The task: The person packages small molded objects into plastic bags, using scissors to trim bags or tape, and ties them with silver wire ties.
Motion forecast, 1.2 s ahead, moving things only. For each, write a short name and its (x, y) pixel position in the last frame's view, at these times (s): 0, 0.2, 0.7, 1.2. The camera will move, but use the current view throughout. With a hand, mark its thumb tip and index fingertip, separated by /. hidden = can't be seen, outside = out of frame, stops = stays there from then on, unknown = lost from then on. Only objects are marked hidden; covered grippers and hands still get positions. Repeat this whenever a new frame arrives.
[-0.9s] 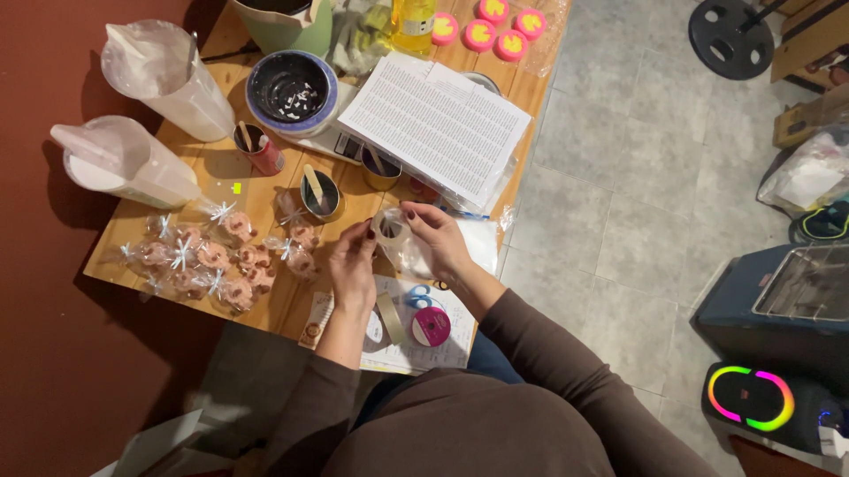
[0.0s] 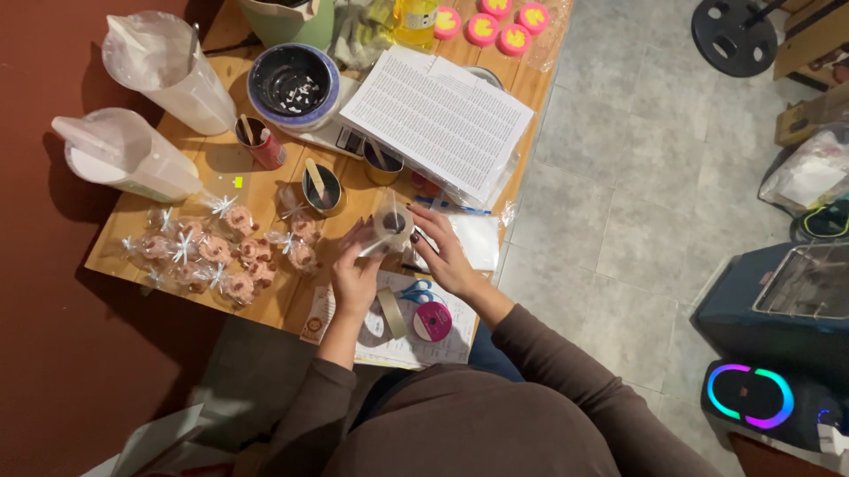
clear plastic bag with dark molded object: (391, 225) (391, 223) (392, 222) (379, 240)
left hand: (383, 249)/(379, 232) (393, 245)/(368, 208) (395, 245)/(372, 218) (401, 257)/(380, 229)
right hand: (414, 238)/(408, 213) (412, 244)/(413, 211) (417, 254)/(412, 221) outside

